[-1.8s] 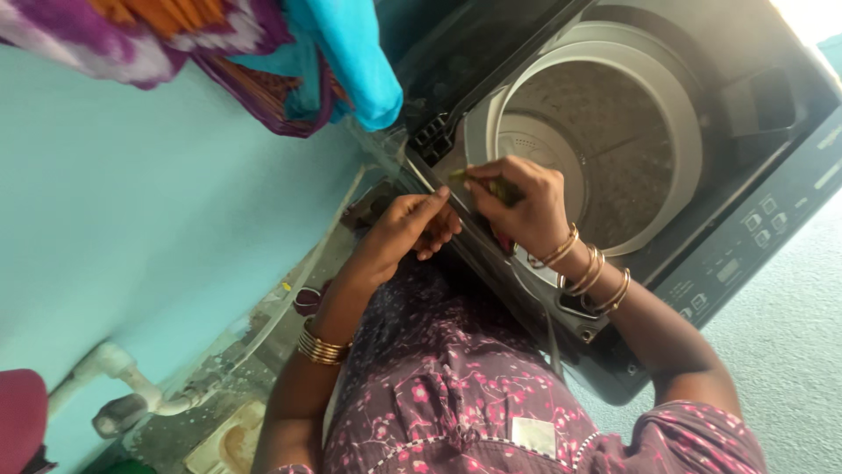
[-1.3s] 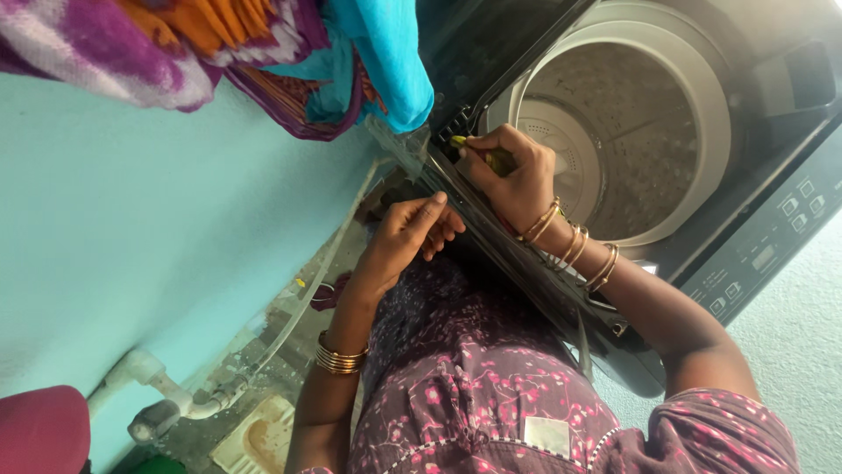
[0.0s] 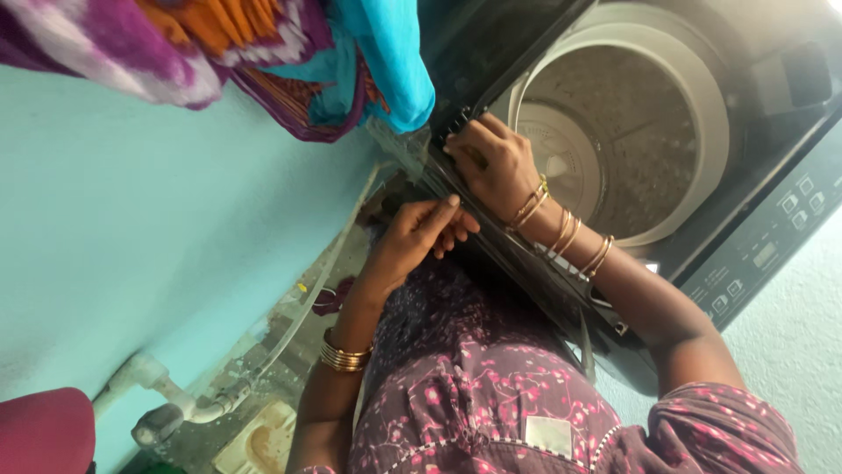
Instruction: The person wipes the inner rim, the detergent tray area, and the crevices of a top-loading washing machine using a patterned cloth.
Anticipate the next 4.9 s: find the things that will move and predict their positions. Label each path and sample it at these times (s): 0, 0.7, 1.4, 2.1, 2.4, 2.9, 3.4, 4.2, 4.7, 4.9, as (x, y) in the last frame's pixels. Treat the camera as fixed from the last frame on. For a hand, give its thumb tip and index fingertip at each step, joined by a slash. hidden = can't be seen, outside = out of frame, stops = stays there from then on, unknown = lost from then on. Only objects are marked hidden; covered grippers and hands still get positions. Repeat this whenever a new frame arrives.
green and pink patterned cloth: (476, 159) (501, 154) (524, 148) (488, 144) (501, 154) (470, 159) (505, 175) (528, 175) (490, 178) (513, 181)
left hand: (451, 199)/(470, 230) (460, 207)/(479, 237) (510, 214)/(516, 234) (514, 211)/(517, 231) (514, 216)/(515, 231) (511, 217)/(509, 231) (514, 228)/(517, 240) (514, 240)/(516, 244) (508, 238)/(509, 242) (504, 233)/(506, 237)
right hand: (454, 151)/(455, 146) (460, 146)/(459, 146) (498, 150)/(499, 131) (470, 147)/(464, 130) (481, 157)/(476, 143) (457, 155)/(463, 146) (476, 161)/(471, 154) (496, 154)/(491, 144) (479, 180)/(472, 168) (503, 205)/(491, 190)

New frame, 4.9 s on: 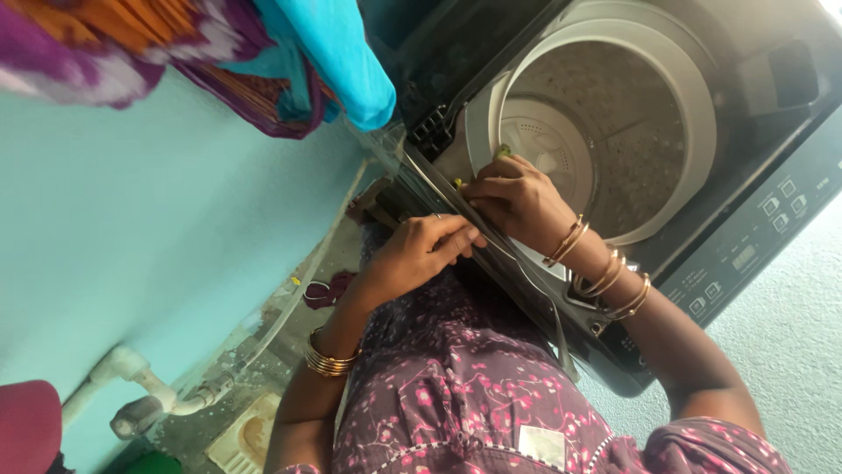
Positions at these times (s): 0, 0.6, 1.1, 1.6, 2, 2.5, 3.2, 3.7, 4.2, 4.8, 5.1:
green and pink patterned cloth: (487, 182) (459, 157) (463, 148) (483, 158) (493, 143) (510, 154) (561, 208) (547, 173) (533, 134) (468, 118) (469, 93)
left hand: (475, 233)/(479, 237) (530, 257)/(525, 252) (511, 252)/(506, 263) (459, 109)/(456, 151) (449, 132)/(455, 163) (432, 138)/(454, 169) (430, 137)/(453, 171) (427, 140)/(451, 175) (434, 135)/(453, 172) stops
right hand: (476, 205)/(464, 190) (459, 152)/(445, 149) (468, 159)/(461, 148) (469, 176)/(458, 150) (483, 179)/(459, 170) (487, 198)/(460, 176) (554, 269)/(534, 254) (493, 210)/(470, 176) (478, 154)/(475, 115) (482, 147)/(469, 119) (477, 130)/(475, 89)

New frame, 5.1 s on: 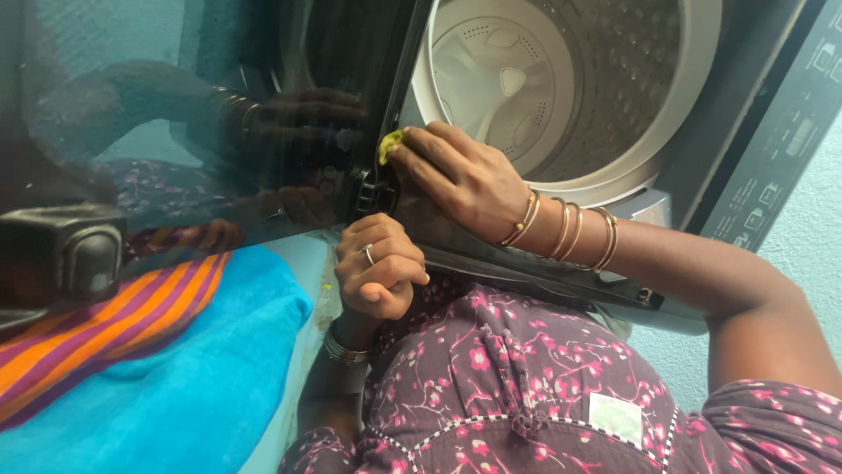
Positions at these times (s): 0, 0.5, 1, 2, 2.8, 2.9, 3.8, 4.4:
green and pink patterned cloth: (391, 146) (413, 112) (482, 179) (541, 187) (534, 184) (543, 185) (646, 218) (653, 195)
left hand: (375, 281)/(417, 270) (375, 278)/(416, 269) (374, 276)/(416, 269) (389, 267)/(421, 266) (442, 253)/(452, 210) (454, 249)/(460, 204) (450, 206)/(482, 197) (492, 188)/(501, 207)
right hand: (424, 179)/(396, 143) (427, 131)/(420, 118) (439, 103)/(425, 98) (570, 252)/(539, 265) (518, 266)/(461, 246) (537, 268)/(482, 252) (651, 306)/(605, 303) (677, 213)/(644, 178)

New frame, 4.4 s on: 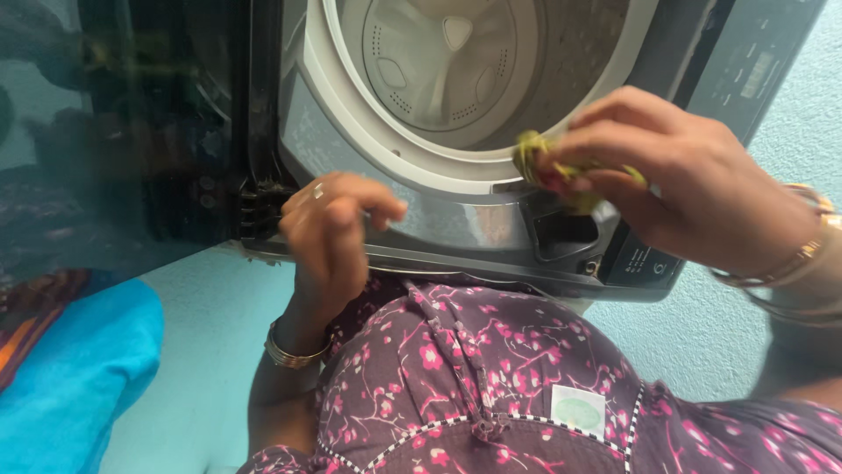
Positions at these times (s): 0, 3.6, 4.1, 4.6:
green and pink patterned cloth: (563, 171) (605, 191) (596, 202) (612, 140)
left hand: (349, 198)/(389, 206) (600, 265)/(631, 254) (588, 282)/(616, 259) (602, 225)/(642, 185)

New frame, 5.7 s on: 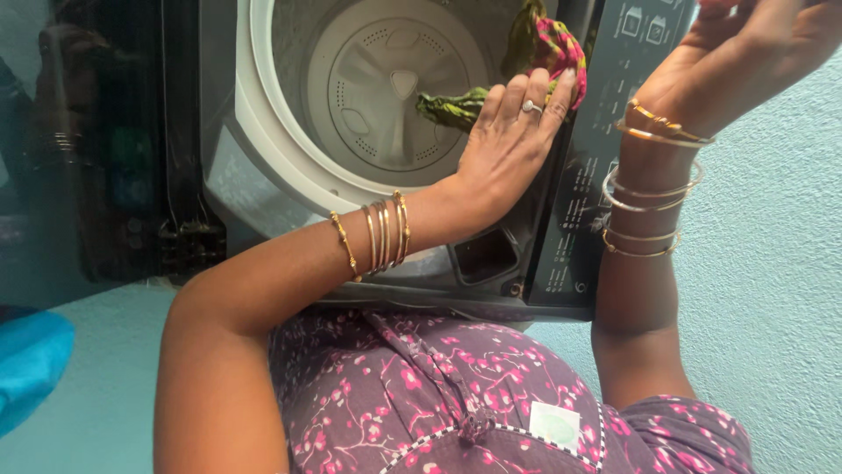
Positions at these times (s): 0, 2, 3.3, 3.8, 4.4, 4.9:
green and pink patterned cloth: (529, 66) hidden hidden hidden outside outside
left hand: (531, 129)/(563, 70) outside unknown

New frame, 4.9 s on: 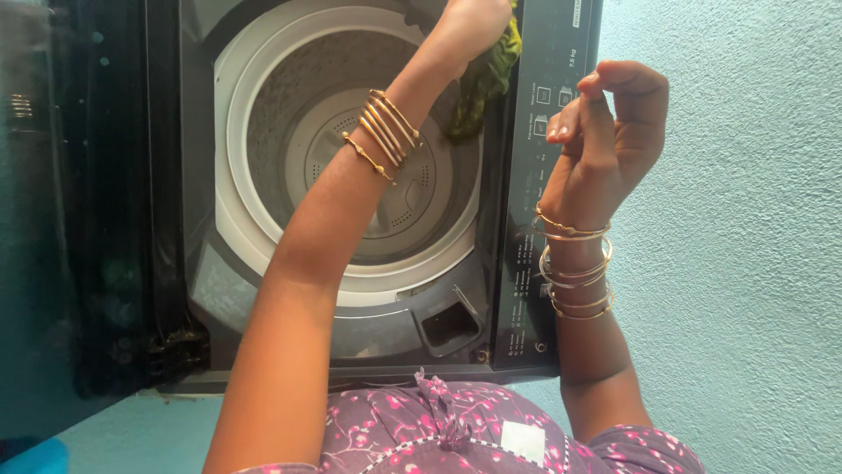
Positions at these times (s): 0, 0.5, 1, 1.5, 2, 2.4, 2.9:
green and pink patterned cloth: (487, 72) (469, 85) (459, 121) (452, 170) (446, 211) (452, 239) (434, 288)
left hand: (501, 2)/(498, 23) (498, 21)/(513, 8) (480, 68)/(509, 56) (480, 117)/(507, 115) (475, 162)/(503, 161) (479, 188)/(503, 180) (465, 253)/(498, 256)
right hand: (587, 90)/(605, 82) (585, 90)/(603, 82) (589, 88)/(605, 87) (585, 87)/(601, 85) (583, 86)/(598, 88) (587, 89)/(605, 89) (582, 81)/(584, 94)

